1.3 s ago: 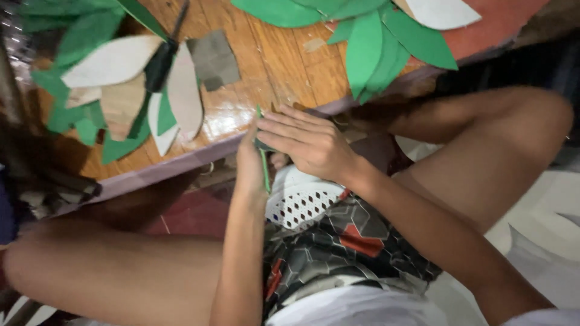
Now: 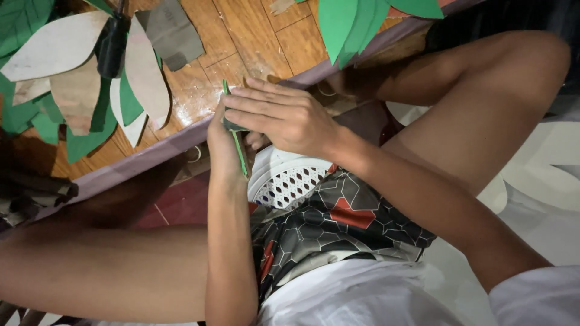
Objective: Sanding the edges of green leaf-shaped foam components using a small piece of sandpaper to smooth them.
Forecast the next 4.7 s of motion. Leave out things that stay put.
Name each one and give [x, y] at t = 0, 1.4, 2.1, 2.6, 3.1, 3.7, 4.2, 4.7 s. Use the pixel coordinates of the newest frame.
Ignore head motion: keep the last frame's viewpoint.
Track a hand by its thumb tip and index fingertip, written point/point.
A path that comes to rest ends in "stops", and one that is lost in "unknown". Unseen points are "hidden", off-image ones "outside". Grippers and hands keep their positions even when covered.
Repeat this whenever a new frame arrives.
green foam leaf: [236, 136] [238, 133] [237, 124] [247, 118] [257, 96] [269, 108] [260, 99] [263, 112]
small folded dark sandpaper: [234, 121] [231, 123] hidden hidden hidden [248, 96] [255, 135] [253, 139]
left hand: [235, 102]/[259, 114] [240, 99]/[261, 116] [225, 83]/[244, 105] [229, 82]/[246, 99] [244, 50]/[255, 74] [247, 57]/[260, 77] [253, 66]/[260, 89] [251, 65]/[258, 88]
right hand: [247, 119]/[229, 116] [248, 114]/[227, 112] [259, 122]/[256, 118] [256, 130]/[240, 115] [266, 134]/[245, 110] [274, 138]/[245, 96] [270, 138]/[247, 125] [268, 106]/[235, 102]

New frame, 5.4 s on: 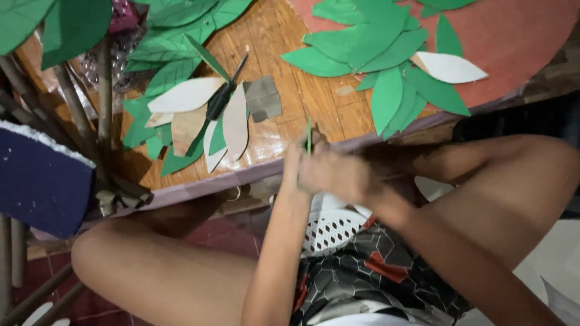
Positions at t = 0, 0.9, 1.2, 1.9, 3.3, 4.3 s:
green foam leaf: [309, 148] [308, 145] [309, 145] [308, 145] [307, 140] [276, 142]
small folded dark sandpaper: [301, 177] [301, 155] [303, 163] [303, 183] [304, 177] [307, 179]
left hand: [304, 127]/[307, 147] [304, 126]/[308, 142] [314, 123]/[312, 135] [308, 125]/[310, 138] [296, 110]/[303, 132] [245, 120]/[266, 126]
right hand: [311, 182]/[299, 175] [321, 156]/[296, 153] [322, 160]/[295, 160] [320, 179]/[298, 172] [330, 176]/[306, 174] [318, 175]/[306, 172]

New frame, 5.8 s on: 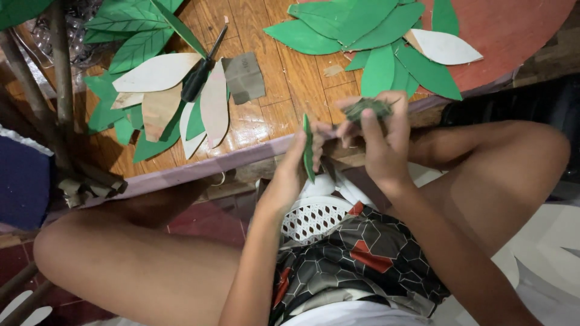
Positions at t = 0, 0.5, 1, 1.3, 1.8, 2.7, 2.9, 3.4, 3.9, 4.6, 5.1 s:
green foam leaf: [308, 149] [315, 156] [316, 158] [305, 160] [304, 167] [305, 162] [313, 161] [308, 172] [305, 163] [313, 167] [304, 166]
small folded dark sandpaper: [366, 110] [349, 115] [341, 112] [294, 162] [300, 143] [302, 139] [311, 118] [299, 177] [312, 195] [313, 148] [302, 149]
left hand: [301, 131]/[331, 125] [315, 131]/[327, 147] [308, 132]/[326, 152] [304, 130]/[316, 151] [306, 131]/[313, 145] [306, 129]/[316, 145] [311, 133]/[319, 151] [306, 138]/[318, 159] [298, 128]/[313, 149] [309, 128]/[316, 154] [299, 126]/[319, 144]
right hand: [369, 107]/[374, 104] [352, 110]/[364, 117] [335, 117]/[338, 104] [321, 151]/[298, 149] [310, 138]/[304, 133] [330, 137]/[311, 126] [327, 126]/[311, 117] [311, 169]/[303, 166] [322, 189]/[312, 191] [325, 140]/[309, 137] [315, 146]/[295, 140]

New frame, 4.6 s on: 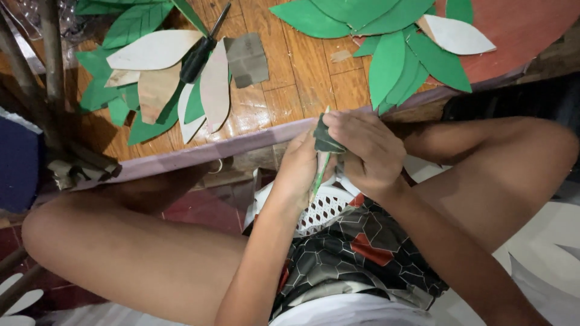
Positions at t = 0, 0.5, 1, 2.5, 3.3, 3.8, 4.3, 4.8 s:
green foam leaf: [323, 159] [314, 157] [311, 151] [299, 146] [297, 151] [306, 150] [302, 150] [306, 169]
small folded dark sandpaper: [327, 139] [315, 140] [305, 162] [293, 138] [290, 178] [302, 138] [298, 169] [298, 147]
left hand: [321, 119]/[327, 145] [310, 116]/[330, 135] [309, 119]/[319, 129] [296, 113]/[302, 126] [294, 121]/[306, 138] [293, 122]/[308, 134] [293, 125]/[307, 139] [304, 124]/[319, 135]
right hand: [340, 132]/[325, 127] [329, 137]/[309, 130] [320, 152]/[309, 153] [315, 151]/[293, 143] [308, 189]/[297, 169] [320, 153]/[296, 144] [304, 185]/[295, 170] [315, 157]/[299, 151]

